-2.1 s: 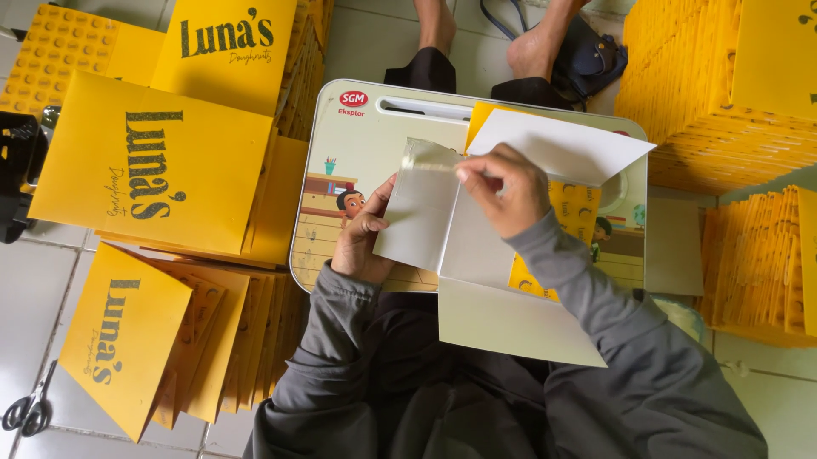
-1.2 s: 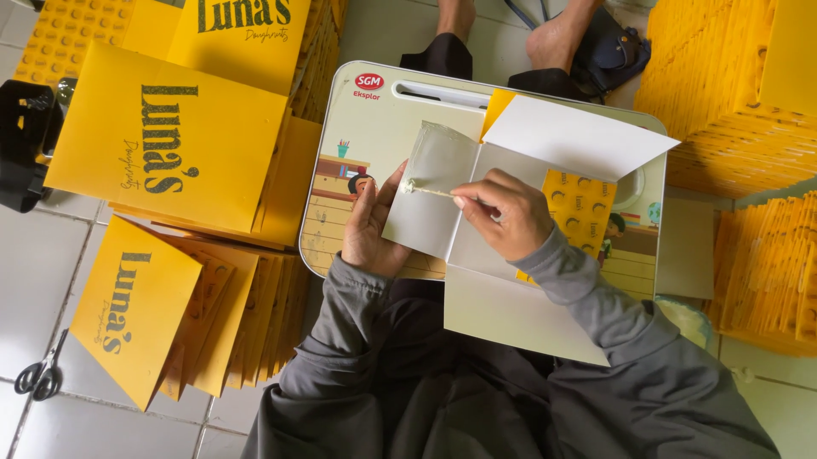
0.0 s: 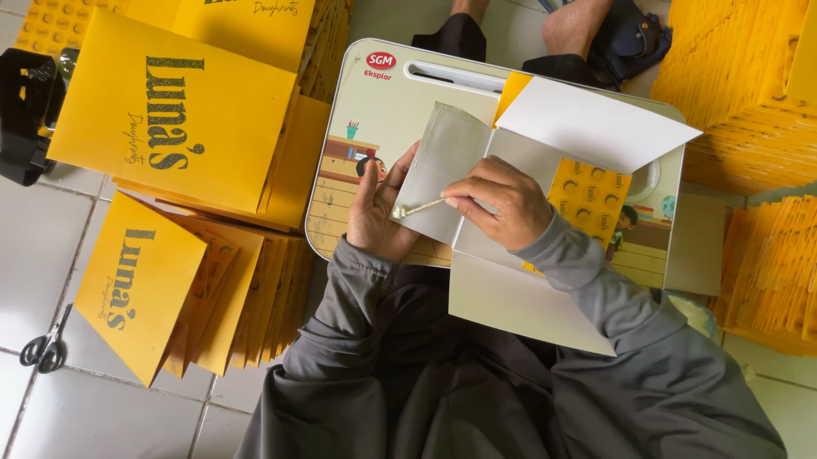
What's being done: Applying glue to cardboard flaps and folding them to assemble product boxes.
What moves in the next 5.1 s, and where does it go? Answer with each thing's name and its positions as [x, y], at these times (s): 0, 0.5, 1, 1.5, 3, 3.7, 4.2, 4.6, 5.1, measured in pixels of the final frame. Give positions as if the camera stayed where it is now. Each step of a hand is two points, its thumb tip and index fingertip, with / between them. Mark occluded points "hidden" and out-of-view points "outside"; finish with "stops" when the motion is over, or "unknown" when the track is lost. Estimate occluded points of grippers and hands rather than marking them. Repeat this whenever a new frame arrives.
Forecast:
yellow cardboard box with white flaps: [516, 209] [517, 208] [518, 207] [518, 207] [512, 204] [547, 214] [550, 218] [546, 215] [544, 212]
thin glue applicator stick: [429, 204] [440, 205] [462, 218] [472, 218] [546, 154] [632, 199] [603, 191] [559, 184] [565, 186]
left hand: [365, 163]/[422, 141] [366, 162]/[422, 142] [374, 162]/[415, 145] [403, 175]/[418, 139] [397, 174]/[415, 140] [518, 200]/[526, 179] [530, 214]/[541, 170] [522, 204]/[531, 170] [496, 218]/[495, 145]
right hand: [454, 198]/[444, 195] [463, 195]/[455, 196] [486, 204]/[481, 214] [493, 205]/[486, 211] [568, 167]/[558, 172] [648, 212]/[626, 223] [620, 204]/[601, 215] [584, 189]/[576, 204] [538, 224]/[558, 177]

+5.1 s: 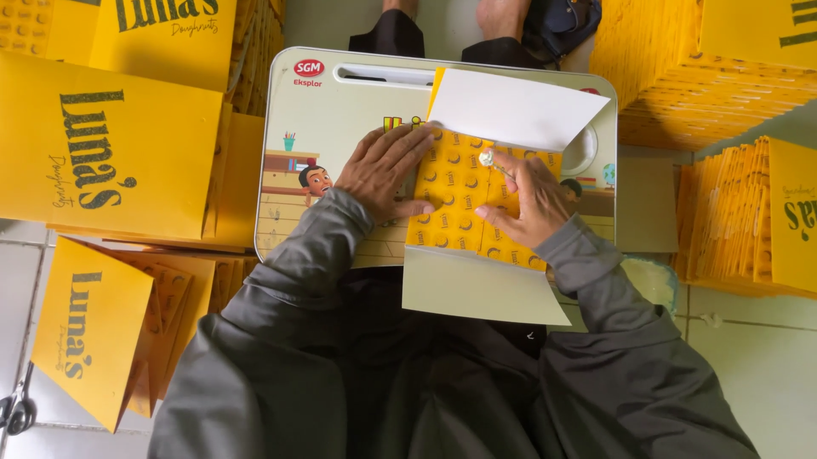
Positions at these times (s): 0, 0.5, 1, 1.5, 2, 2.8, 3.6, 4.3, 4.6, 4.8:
yellow cardboard box with white flaps: [486, 198] [484, 197] [484, 197] [484, 196] [488, 197] [493, 201] [502, 221] stops
thin glue applicator stick: [502, 168] [479, 166] [473, 179] [507, 150] [503, 149] [530, 142] [518, 164] [523, 171] [510, 179] [507, 181]
left hand: [439, 211]/[429, 138] [440, 212]/[424, 140] [425, 236]/[424, 145] [428, 241]/[424, 153] [427, 239]/[428, 154] [474, 209]/[450, 162] [443, 152]/[452, 151] [443, 150]/[450, 143] [444, 143]/[445, 143] [441, 149]/[439, 144]
right hand: [482, 210]/[494, 160] [478, 209]/[492, 140] [474, 241]/[493, 141] [487, 229]/[511, 180] [481, 199]/[497, 145] [497, 195]/[534, 183] [497, 192]/[522, 182] [497, 197]/[531, 190] [496, 197]/[527, 193] [495, 193]/[520, 187]

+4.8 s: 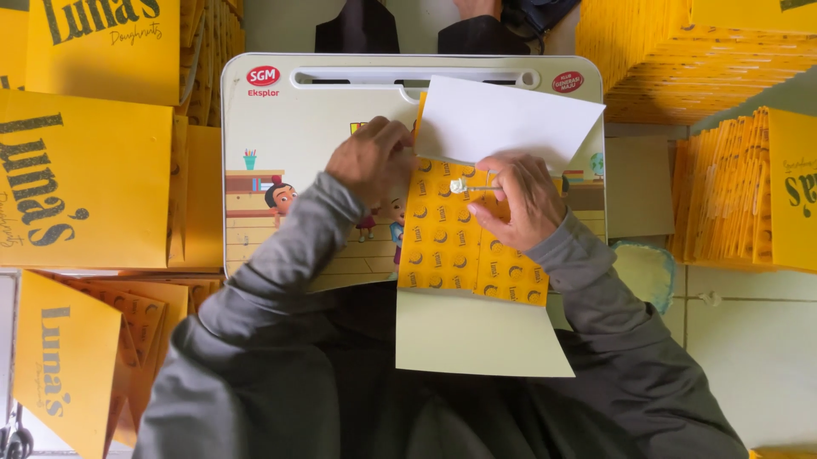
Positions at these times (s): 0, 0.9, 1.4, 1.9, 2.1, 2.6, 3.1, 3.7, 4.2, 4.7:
yellow cardboard box with white flaps: [476, 227] [477, 243] [477, 251] [472, 258] [471, 271] [476, 274] [476, 272] [490, 259] [506, 266] [504, 260]
thin glue applicator stick: [479, 189] [539, 276] [538, 297] [553, 297] [576, 281] [622, 174] [632, 173] [658, 261] [684, 189] [685, 186]
left hand: [409, 155]/[406, 150] [437, 216]/[430, 194] [436, 236]/[445, 214] [418, 240]/[438, 222] [426, 247]/[443, 228] [439, 258]/[458, 222] [449, 258]/[459, 218] [464, 258]/[453, 264] [469, 299]/[479, 236] [467, 270]/[471, 237]
right hand: [467, 202]/[493, 194] [490, 222]/[536, 243] [494, 229]/[491, 216] [500, 242]/[505, 222] [495, 242]/[549, 248] [521, 219]/[569, 206] [525, 221]/[576, 207] [521, 243]/[545, 245] [563, 218]/[614, 213] [559, 212]/[614, 209]

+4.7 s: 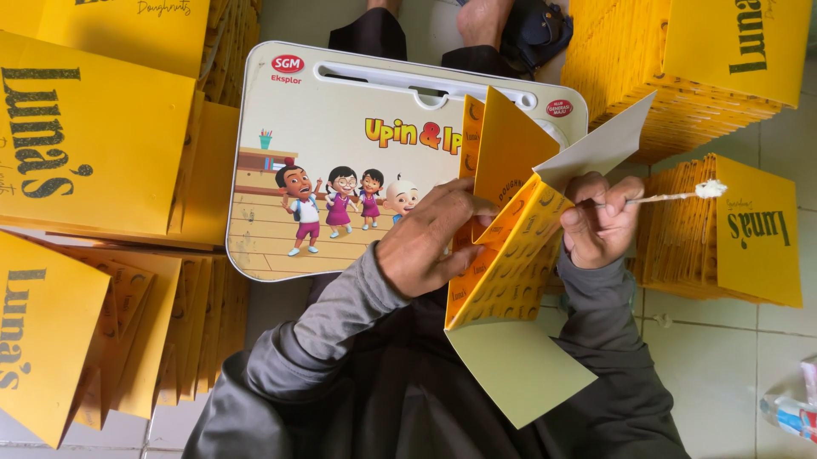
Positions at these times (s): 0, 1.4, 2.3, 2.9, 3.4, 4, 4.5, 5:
yellow cardboard box with white flaps: [513, 247] [515, 259] [507, 265] [514, 264] [506, 282] [506, 265] [481, 243] [489, 239]
thin glue applicator stick: [677, 196] [639, 212] [651, 273] [625, 304] [601, 283] [587, 267] [529, 217] [539, 214]
left hand: [482, 250]/[493, 217] [515, 230]/[503, 229] [511, 247]/[501, 254] [508, 242]/[518, 240] [501, 241]/[512, 244] [496, 234]/[495, 233] [458, 175]/[447, 176] [445, 165]/[445, 171]
right hand: [565, 211]/[613, 213] [516, 236]/[584, 237] [511, 250]/[540, 252] [517, 255]/[573, 275] [510, 249]/[565, 268] [510, 228]/[554, 249] [504, 207]/[532, 223] [517, 216]/[536, 230]

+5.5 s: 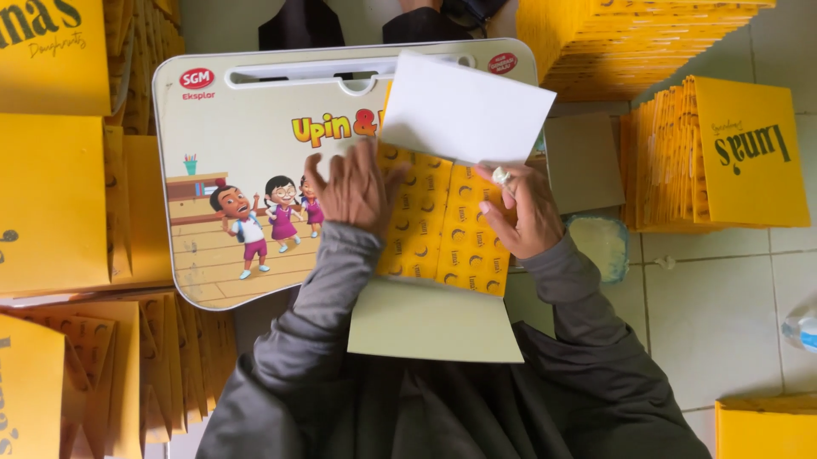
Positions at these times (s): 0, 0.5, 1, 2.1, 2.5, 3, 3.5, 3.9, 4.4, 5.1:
thin glue applicator stick: [506, 182] [716, 185] [627, 246] [592, 234] [604, 236] [605, 246] [547, 176] [550, 130] [550, 124] [554, 109]
left hand: [401, 157]/[372, 142] [448, 207]/[453, 166] [455, 205]/[459, 166] [464, 213]/[466, 172] [463, 211]/[466, 172] [461, 212]/[465, 172] stops
right hand: [481, 201]/[506, 212] [692, 208]/[650, 206] [637, 269]/[642, 255] [604, 239]/[604, 240] [617, 244]/[616, 242] [617, 262]/[621, 259] [578, 184]/[571, 177] [581, 142]/[573, 136] [585, 138]/[579, 132] [584, 123]/[578, 116]

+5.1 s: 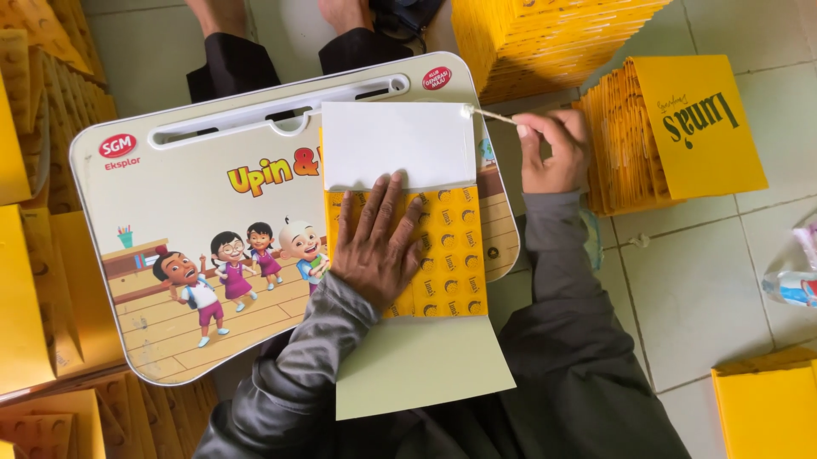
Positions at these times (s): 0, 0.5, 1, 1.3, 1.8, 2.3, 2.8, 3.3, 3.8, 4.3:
thin glue applicator stick: [495, 116] [499, 145] [489, 118] [437, 111] [460, 109] [446, 110] [385, 108] [371, 106] [406, 111] [459, 118]
right hand: [527, 125]/[519, 120] [530, 154]/[523, 149] [518, 123]/[510, 118] [471, 113]/[462, 108] [491, 109]/[486, 106] [477, 106]/[469, 105] [414, 97]/[407, 103] [404, 100]/[396, 105] [436, 111]/[426, 108] [493, 124]/[486, 120]

